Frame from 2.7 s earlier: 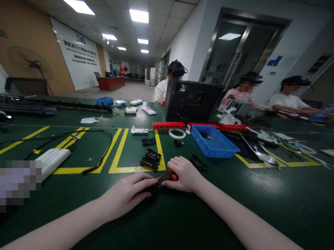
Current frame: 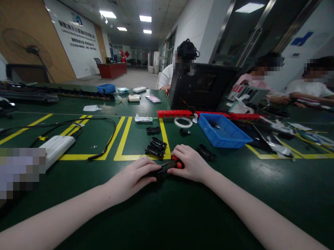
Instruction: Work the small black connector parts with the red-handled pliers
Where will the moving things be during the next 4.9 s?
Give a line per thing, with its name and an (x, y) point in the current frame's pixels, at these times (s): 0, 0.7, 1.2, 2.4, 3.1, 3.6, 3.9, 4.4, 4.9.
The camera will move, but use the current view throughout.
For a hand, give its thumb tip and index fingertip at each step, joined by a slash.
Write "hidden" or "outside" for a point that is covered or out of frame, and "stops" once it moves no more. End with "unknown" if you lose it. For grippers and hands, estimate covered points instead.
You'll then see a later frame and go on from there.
red-handled needle-nose pliers: (175, 164) (182, 170) (189, 184) (193, 191) (194, 193) (197, 192) (200, 194) (194, 199) (192, 202)
small black plastic connector: (156, 174) (155, 175) (154, 191) (149, 198) (149, 198) (151, 199) (151, 200) (149, 199) (147, 201)
left hand: (153, 176)/(163, 167) (154, 180)/(163, 172) (154, 195)/(164, 185) (148, 208)/(162, 193) (151, 207)/(158, 193) (148, 203)/(159, 193) (150, 205)/(158, 195) (150, 205)/(159, 196) (149, 206)/(159, 197)
right hand: (166, 170)/(172, 160) (183, 178)/(178, 163) (198, 201)/(194, 169) (203, 205)/(199, 174) (206, 200)/(202, 178) (205, 199)/(204, 180) (207, 201)/(207, 184) (199, 211)/(200, 189) (197, 213)/(199, 190)

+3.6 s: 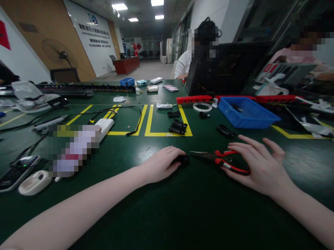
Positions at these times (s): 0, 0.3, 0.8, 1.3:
red-handled needle-nose pliers: (219, 158) (222, 159) (217, 163) (215, 165)
right hand: (227, 163)/(227, 148) (228, 165)/(229, 151) (222, 171)/(222, 155) (220, 172)/(221, 156)

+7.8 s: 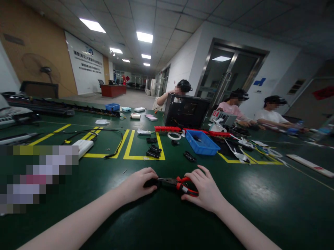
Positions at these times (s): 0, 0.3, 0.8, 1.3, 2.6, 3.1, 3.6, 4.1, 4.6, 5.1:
left hand: (154, 187)/(160, 181) (154, 187)/(162, 179) (154, 187)/(161, 180) (155, 189)/(163, 179) (152, 183)/(162, 182) (156, 190)/(160, 183) (156, 196)/(160, 185) stops
right hand: (180, 196)/(183, 178) (182, 191)/(184, 176) (182, 190)/(184, 176) (184, 190)/(185, 176) (184, 190)/(184, 179) (183, 192)/(182, 176) (182, 192)/(180, 176) (183, 192)/(182, 175) (184, 189)/(183, 174) (184, 193)/(183, 180)

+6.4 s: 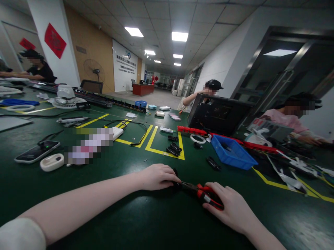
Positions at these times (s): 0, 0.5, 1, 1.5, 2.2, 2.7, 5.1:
red-handled needle-nose pliers: (200, 191) (208, 187) (205, 185) (205, 183) (203, 184) (203, 185) (201, 190)
left hand: (172, 185)/(181, 183) (172, 184)/(179, 180) stops
right hand: (205, 201)/(203, 186) (213, 194)/(213, 175) (208, 195)/(206, 177) (211, 196)/(210, 178) (209, 198)/(210, 174) (206, 195)/(210, 179) (206, 200)/(208, 182)

